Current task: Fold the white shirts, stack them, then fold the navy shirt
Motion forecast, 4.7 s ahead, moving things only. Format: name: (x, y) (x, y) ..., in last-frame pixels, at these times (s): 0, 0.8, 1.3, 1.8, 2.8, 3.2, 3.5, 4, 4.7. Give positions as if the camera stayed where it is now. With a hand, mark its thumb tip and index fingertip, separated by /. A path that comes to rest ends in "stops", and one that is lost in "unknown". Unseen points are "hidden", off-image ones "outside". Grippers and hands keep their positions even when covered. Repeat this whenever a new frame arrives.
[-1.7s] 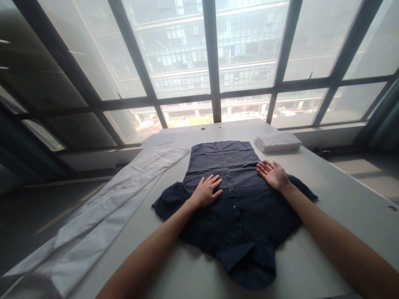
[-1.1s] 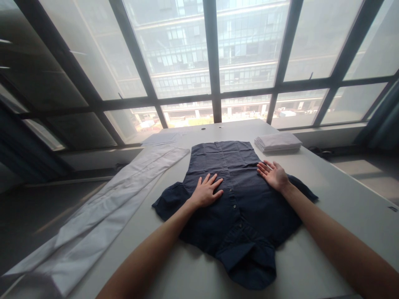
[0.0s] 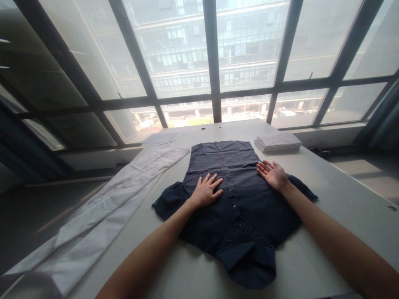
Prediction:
right hand: (272, 162)/(265, 159) (272, 162)/(265, 159) (272, 162)/(265, 159) (272, 162)/(265, 160) (271, 163)/(265, 160) (247, 173)/(238, 172) (272, 175)/(260, 176) (302, 166)/(288, 162) (297, 175)/(293, 168)

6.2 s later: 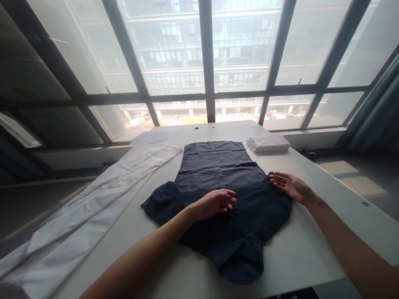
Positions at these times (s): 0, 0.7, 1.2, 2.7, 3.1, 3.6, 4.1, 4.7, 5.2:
right hand: (281, 175)/(275, 173) (285, 180)/(286, 180) (279, 172)/(277, 169) (295, 166)/(284, 168) (290, 167)/(274, 169) (298, 173)/(286, 169) (281, 171)/(265, 174) (294, 173)/(286, 169) (288, 168)/(275, 166)

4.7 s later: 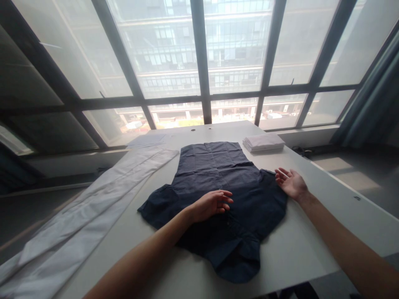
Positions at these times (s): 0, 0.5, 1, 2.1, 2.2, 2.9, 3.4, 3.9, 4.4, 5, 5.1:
right hand: (289, 171)/(281, 168) (282, 167)/(270, 165) (283, 171)/(275, 168) (290, 168)/(282, 164) (290, 167)/(280, 163) (279, 169)/(269, 169) (270, 174)/(256, 179) (282, 169)/(274, 167) (273, 173)/(264, 173) (281, 169)/(274, 167) (279, 172)/(268, 171)

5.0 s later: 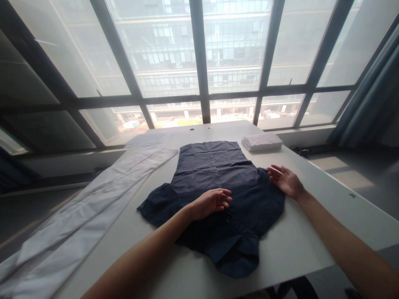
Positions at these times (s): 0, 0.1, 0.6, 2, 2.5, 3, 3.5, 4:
right hand: (279, 168)/(272, 165) (277, 170)/(267, 169) (272, 177)/(264, 178) (260, 177)/(247, 180) (261, 160)/(257, 159) (258, 164)/(255, 163) (266, 170)/(270, 168) (269, 160)/(267, 160)

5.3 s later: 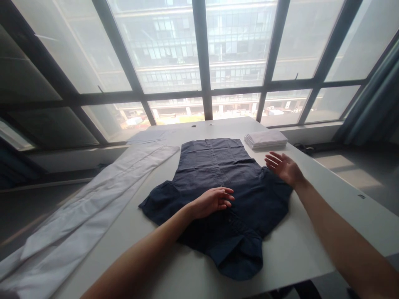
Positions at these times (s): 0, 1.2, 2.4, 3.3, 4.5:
left hand: (227, 192)/(232, 192) (161, 176)/(165, 173) (204, 186)/(204, 174) (216, 173)/(214, 166) (187, 161)/(190, 157)
right hand: (279, 154)/(270, 154) (251, 167)/(242, 171) (227, 179)/(223, 172) (265, 151)/(257, 147) (252, 155)/(247, 153)

